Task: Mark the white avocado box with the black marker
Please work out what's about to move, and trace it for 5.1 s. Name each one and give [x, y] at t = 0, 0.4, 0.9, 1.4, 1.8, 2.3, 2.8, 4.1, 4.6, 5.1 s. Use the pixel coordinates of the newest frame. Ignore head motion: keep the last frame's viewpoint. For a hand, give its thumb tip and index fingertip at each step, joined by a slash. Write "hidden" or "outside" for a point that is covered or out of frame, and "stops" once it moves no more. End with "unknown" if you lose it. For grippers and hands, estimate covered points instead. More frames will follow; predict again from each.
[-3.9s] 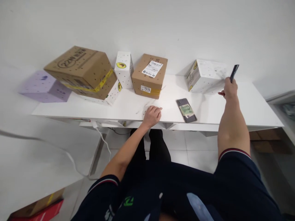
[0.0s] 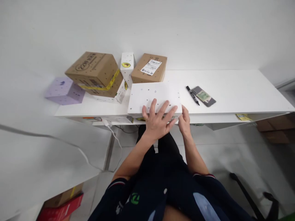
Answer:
white avocado box: [154, 100] [152, 99] [150, 92] [157, 100] [157, 97] [157, 97] [156, 96] [150, 93] [151, 94] [152, 91]
left hand: [177, 121]/[177, 107] [137, 103]/[125, 93] [135, 89]/[128, 84] [143, 120]/[137, 113] [134, 115]/[130, 106] [139, 95]/[128, 87] [141, 101]/[138, 92] [162, 98]/[153, 93] [159, 97]/[151, 90] [157, 97]/[151, 92]
right hand: [179, 111]/[178, 103] [173, 112]/[174, 103] [170, 101]/[172, 96] [175, 114]/[176, 110] [178, 112]/[178, 107] [180, 97]/[187, 87] [175, 102]/[183, 86] unknown

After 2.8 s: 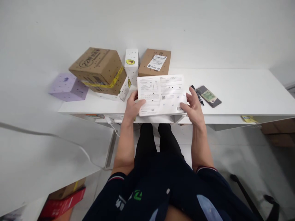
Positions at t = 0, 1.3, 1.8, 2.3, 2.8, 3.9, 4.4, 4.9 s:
white avocado box: [162, 95] [159, 90] [159, 90] [158, 89] [159, 89] [155, 89] [155, 89] [158, 89]
black marker: [198, 95] [198, 95] [198, 95] [198, 95] [207, 82] [172, 70] [174, 69] hidden
left hand: [145, 99]/[142, 90] [167, 97]/[158, 91] [165, 96]/[156, 88] stops

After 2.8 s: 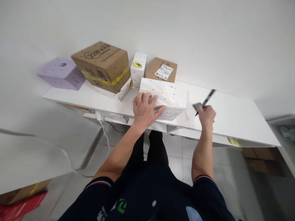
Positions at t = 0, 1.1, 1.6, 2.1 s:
black marker: [206, 102] [180, 85] [182, 84] hidden
right hand: [199, 106]/[200, 108] [163, 89]/[164, 93] [164, 88]/[166, 92] unknown

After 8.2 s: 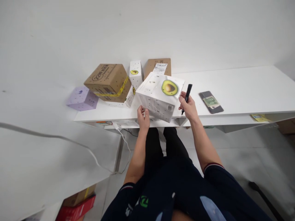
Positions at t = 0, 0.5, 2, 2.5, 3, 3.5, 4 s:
white avocado box: [160, 96] [165, 96] [172, 105] [171, 104] [161, 112] [162, 111] [163, 108]
black marker: [187, 99] [188, 113] [201, 119] [195, 109] [195, 114] [197, 115] [194, 115]
left hand: [146, 109]/[143, 106] [160, 120]/[155, 109] [157, 113]/[148, 102] [175, 132]/[155, 111] [137, 115]/[136, 102] [135, 110]/[139, 104] [141, 110]/[140, 105]
right hand: [179, 97]/[180, 92] [181, 114]/[182, 108] [192, 114]/[194, 111] [188, 108]/[188, 103] [187, 114]/[187, 112] [188, 115]/[187, 112] [186, 113]/[186, 111]

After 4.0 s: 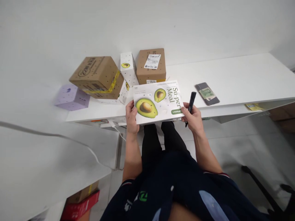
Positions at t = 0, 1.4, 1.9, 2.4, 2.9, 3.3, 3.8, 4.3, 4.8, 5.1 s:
white avocado box: [158, 103] [155, 102] [155, 101] [154, 100] [154, 99] stops
black marker: [190, 109] [185, 107] [227, 71] [169, 78] [167, 81] [166, 82] [193, 79] hidden hidden hidden
smartphone with banknote in case: [207, 94] [207, 94] [207, 94] [207, 94] [207, 94] [207, 94] [207, 94] [207, 94] [203, 93] [201, 105]
left hand: [134, 107]/[134, 101] [172, 115]/[159, 96] [168, 116]/[159, 93] [168, 115]/[158, 93] [168, 115]/[159, 93] [168, 115]/[158, 93] [167, 112]/[157, 91] [167, 110]/[157, 90] [168, 111]/[158, 99] [166, 109]/[158, 97]
right hand: [181, 107]/[181, 105] [176, 106]/[177, 105] [237, 58]/[204, 68] [155, 80]/[160, 82] [154, 85]/[156, 86] [153, 85]/[156, 87] [182, 75]/[182, 72] [178, 94]/[175, 87] [198, 96]/[209, 90] [198, 109]/[208, 101]

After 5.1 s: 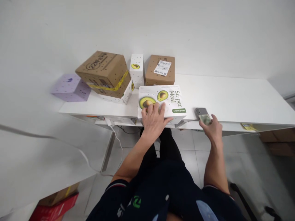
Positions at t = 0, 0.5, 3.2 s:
smartphone with banknote in case: [204, 118] [207, 128] [205, 113]
right hand: [200, 121]/[210, 115] [216, 126]/[193, 118] [209, 104]/[186, 96]

